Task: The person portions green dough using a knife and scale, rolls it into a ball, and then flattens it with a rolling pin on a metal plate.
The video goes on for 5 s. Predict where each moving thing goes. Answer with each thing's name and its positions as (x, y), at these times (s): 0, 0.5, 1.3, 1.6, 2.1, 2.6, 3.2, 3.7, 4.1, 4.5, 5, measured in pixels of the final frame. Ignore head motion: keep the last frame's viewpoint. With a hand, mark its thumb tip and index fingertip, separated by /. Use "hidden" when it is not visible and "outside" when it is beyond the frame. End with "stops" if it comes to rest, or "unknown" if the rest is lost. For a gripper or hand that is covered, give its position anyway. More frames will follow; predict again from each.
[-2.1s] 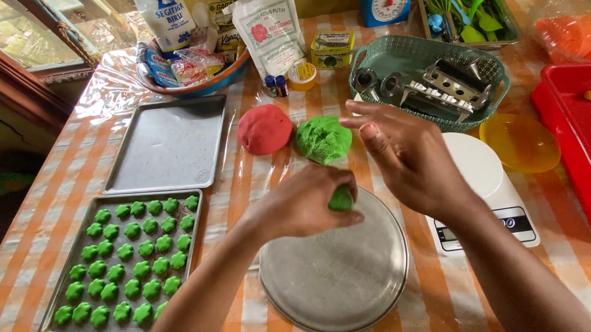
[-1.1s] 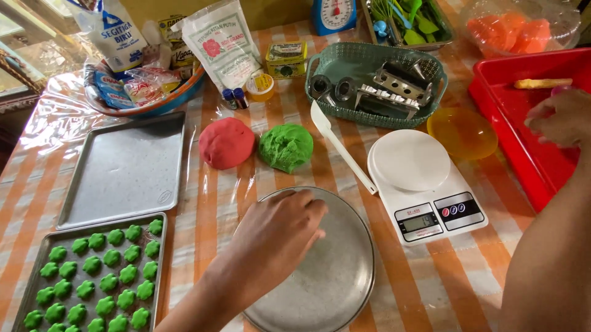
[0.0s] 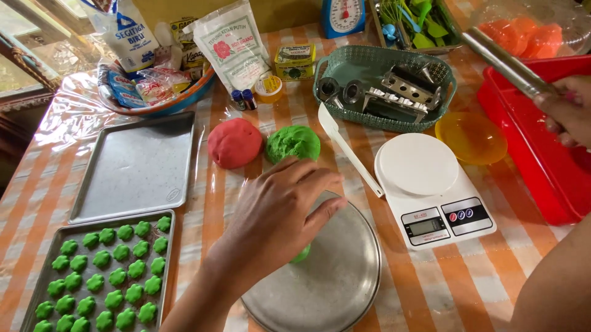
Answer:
steel rolling pin: (522, 76) (310, 195) (294, 233) (295, 244) (301, 249) (296, 244) (298, 236) (294, 238) (294, 235) (292, 231) (295, 228)
left hand: (343, 203)/(336, 186) (257, 205)/(268, 192) (256, 256)/(262, 229) (261, 264)/(259, 243) (263, 268)/(266, 244) (262, 256)/(261, 241) (281, 251)/(255, 252) (281, 246)/(254, 240) (268, 228)/(250, 268) (273, 250)/(260, 238) (272, 243)/(261, 233)
right hand: (538, 97)/(541, 98) (323, 210)/(337, 208) (326, 237)/(321, 224) (335, 244)/(333, 233) (337, 252)/(335, 242) (327, 249)/(319, 233) (329, 240)/(324, 229) (312, 250)/(332, 232) (325, 233)/(317, 220) (323, 236)/(317, 221) (327, 232)/(322, 220)

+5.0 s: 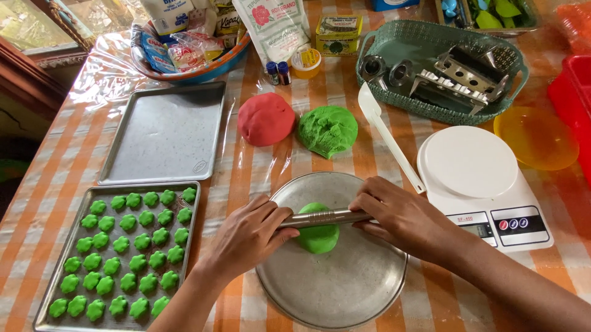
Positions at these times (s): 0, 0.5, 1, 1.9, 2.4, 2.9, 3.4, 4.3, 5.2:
steel rolling pin: (323, 218) (322, 211) (320, 205) (321, 238) (323, 226) (322, 220) (323, 211) (320, 200) (316, 239)
left hand: (298, 231)/(287, 219) (291, 223)/(288, 208) (283, 220)/(289, 200) (297, 259)/(278, 237) (291, 241)/(284, 225) (292, 237)/(288, 214) (287, 225)/(284, 205) (282, 220)/(284, 197) (284, 260)/(280, 242)
right hand: (357, 226)/(354, 213) (353, 221)/(349, 204) (372, 205)/(342, 185) (369, 245)/(354, 228) (362, 237)/(357, 220) (363, 230)/(351, 213) (356, 219)/(346, 192) (366, 200)/(356, 189) (366, 240)/(346, 228)

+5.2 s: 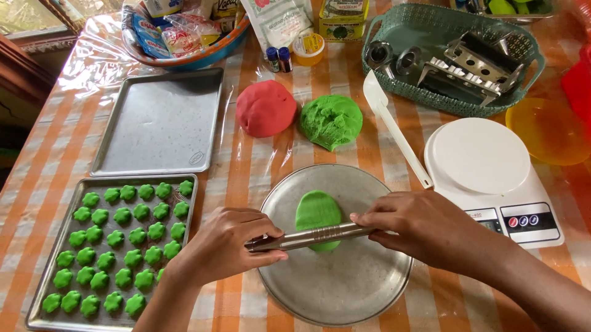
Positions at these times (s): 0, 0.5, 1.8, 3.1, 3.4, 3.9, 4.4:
steel rolling pin: (319, 236) (322, 230) (324, 242) (324, 233) (324, 231) (323, 226) (325, 219)
left hand: (286, 259)/(281, 239) (290, 242)/(285, 228) (296, 261)/(282, 245) (299, 254)/(280, 229) (293, 246)/(286, 232) (297, 251)/(286, 220) (292, 234)/(285, 219)
right hand: (371, 238)/(350, 225) (380, 226)/(350, 203) (372, 250)/(373, 238) (363, 245)/(345, 206) (360, 238)/(354, 223) (359, 237)/(342, 204) (354, 224)/(347, 208)

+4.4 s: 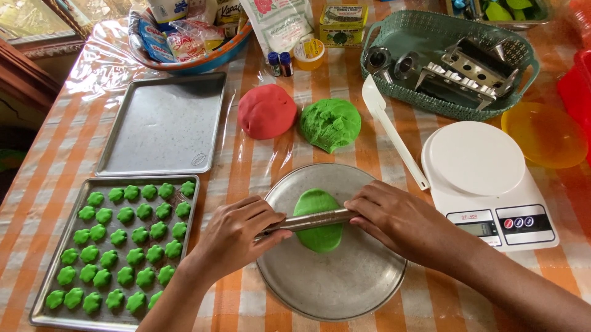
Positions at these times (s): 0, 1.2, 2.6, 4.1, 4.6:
steel rolling pin: (323, 219) (327, 212) (325, 198) (318, 223) (319, 221)
left hand: (291, 233)/(284, 218) (283, 228)/(283, 208) (280, 217)/(285, 195) (283, 239)/(283, 221) (284, 236)/(286, 215)
right hand: (352, 224)/(345, 208) (372, 218)/(347, 193) (372, 207)/(346, 182) (386, 221)/(350, 205) (382, 222)/(351, 198)

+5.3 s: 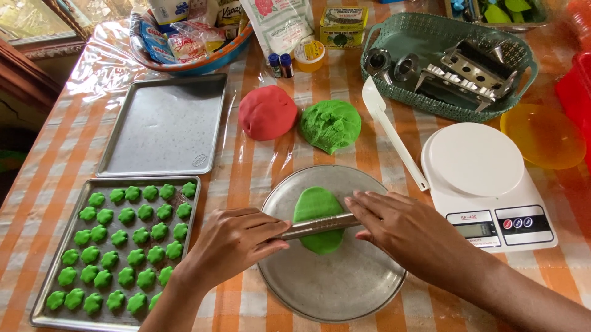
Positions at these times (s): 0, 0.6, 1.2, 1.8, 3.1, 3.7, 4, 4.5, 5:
steel rolling pin: (323, 224) (323, 232) (324, 238) (327, 250) (325, 230) (324, 224) (324, 220) (325, 218) (324, 212)
left hand: (288, 246)/(288, 225) (295, 257)/(292, 231) (294, 256)/(288, 243) (300, 276)/(282, 251) (293, 252)/(285, 230) (291, 247)/(287, 209) (289, 236)/(284, 223) (283, 231)/(284, 217) (283, 230)/(286, 208)
right hand: (357, 240)/(343, 199) (357, 239)/(352, 223) (362, 245)/(357, 231) (363, 261)/(366, 244) (364, 247)/(353, 221) (360, 240)/(345, 205) (362, 228)/(363, 215) (389, 219)/(355, 199) (373, 211)/(345, 190)

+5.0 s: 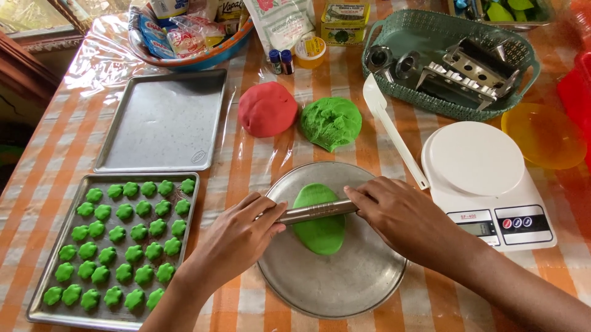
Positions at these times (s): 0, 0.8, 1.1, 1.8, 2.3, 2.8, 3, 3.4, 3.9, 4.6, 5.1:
steel rolling pin: (324, 209) (324, 202) (324, 201) (324, 204) (324, 204) (325, 201) (324, 195) (325, 192) (324, 211) stops
left hand: (282, 228)/(286, 206) (282, 215)/(284, 192) (280, 216)/(282, 201) (282, 223)/(285, 197) (283, 215)/(287, 198) (282, 217)/(282, 200) (281, 206)/(286, 196) (275, 205)/(284, 191) (280, 228)/(284, 209) stops
right hand: (373, 209)/(346, 188) (358, 209)/(345, 181) (359, 204)/(349, 187) (368, 212)/(351, 187) (366, 209)/(356, 195) (367, 204)/(364, 193) (363, 200)/(363, 189) (378, 194)/(357, 176) (370, 211)/(356, 194) (367, 215)/(363, 199) (366, 219)/(363, 203)

